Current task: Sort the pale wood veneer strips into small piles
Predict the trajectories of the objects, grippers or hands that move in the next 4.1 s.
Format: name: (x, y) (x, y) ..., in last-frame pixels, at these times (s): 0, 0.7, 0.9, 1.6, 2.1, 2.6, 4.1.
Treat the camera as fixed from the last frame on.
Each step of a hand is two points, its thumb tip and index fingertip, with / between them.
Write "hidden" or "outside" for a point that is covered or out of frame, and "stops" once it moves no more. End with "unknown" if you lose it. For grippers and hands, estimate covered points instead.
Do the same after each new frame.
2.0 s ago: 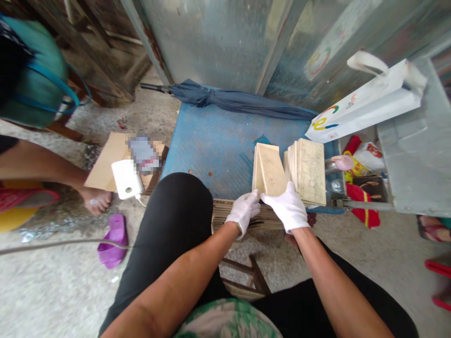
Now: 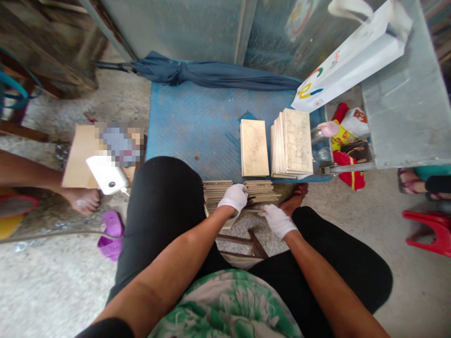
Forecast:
pale wood veneer strip: (254, 211) (256, 204) (258, 185) hidden hidden hidden hidden
pale wood veneer strip: (254, 147) (254, 147) (254, 147) (247, 136) (240, 133) (257, 184) (258, 212)
left hand: (247, 197)/(250, 195) (247, 190)/(250, 186) (247, 189)/(250, 186) (242, 185)/(241, 177) (246, 162)/(251, 165) (265, 187)/(265, 181) (250, 215)/(255, 216)
right hand: (263, 213)/(259, 212) (267, 207)/(264, 204) (268, 190)/(273, 184) (240, 171)/(267, 156) (248, 175)/(264, 164) (275, 198)/(288, 189) (266, 215)/(263, 211)

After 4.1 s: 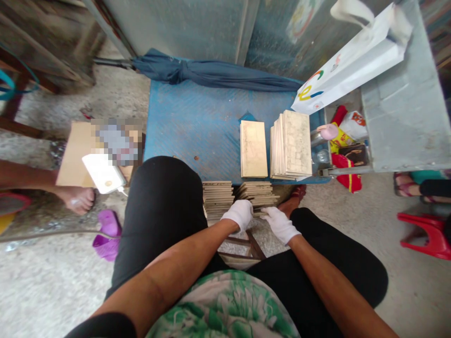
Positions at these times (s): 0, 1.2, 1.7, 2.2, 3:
pale wood veneer strip: (254, 148) (254, 148) (254, 145) (252, 180) (294, 237)
left hand: (249, 217)/(253, 217) (245, 187)/(247, 185) (244, 177)/(243, 177) (247, 158)/(250, 165) (283, 243)/(292, 239)
right hand: (264, 216)/(261, 211) (236, 168)/(265, 158) (241, 170)/(265, 156) (248, 212)/(258, 190) (302, 244)/(301, 233)

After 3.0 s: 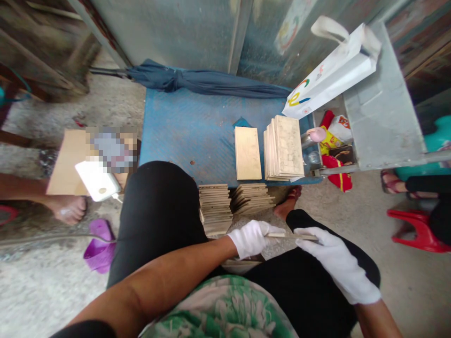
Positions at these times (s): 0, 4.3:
pale wood veneer strip: (289, 236) (256, 206)
left hand: (279, 241)/(287, 237) (247, 220)/(239, 208)
right hand: (297, 241)/(296, 231) (274, 190)/(271, 200)

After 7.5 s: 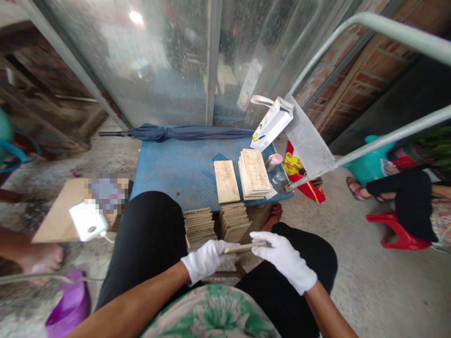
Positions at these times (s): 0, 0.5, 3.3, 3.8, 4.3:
pale wood veneer strip: (226, 181) (226, 181) (218, 170) (208, 200) (223, 224)
right hand: (254, 250)/(250, 235) (254, 260)/(248, 252) (215, 190)/(229, 182) (222, 229)/(225, 217) (236, 230)/(246, 217)

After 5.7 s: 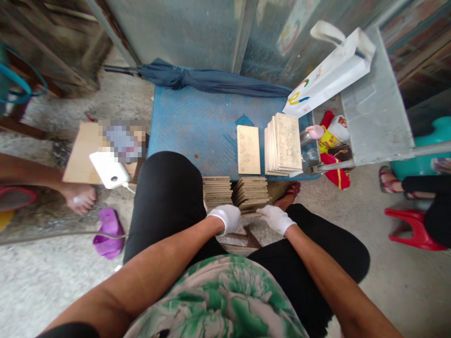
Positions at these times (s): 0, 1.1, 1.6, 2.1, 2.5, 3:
pale wood veneer strip: (248, 149) (248, 149) (245, 142) (249, 135) (248, 177) (256, 204)
left hand: (234, 226)/(234, 223) (236, 229)/(233, 226) (241, 226)/(235, 225) (242, 188)/(246, 189) (245, 171)/(248, 183) (257, 201)/(257, 201)
right hand: (260, 218)/(254, 214) (241, 170)/(261, 159) (233, 168)/(258, 155) (249, 153)/(250, 156) (251, 209)/(255, 189) (264, 210)/(279, 191)

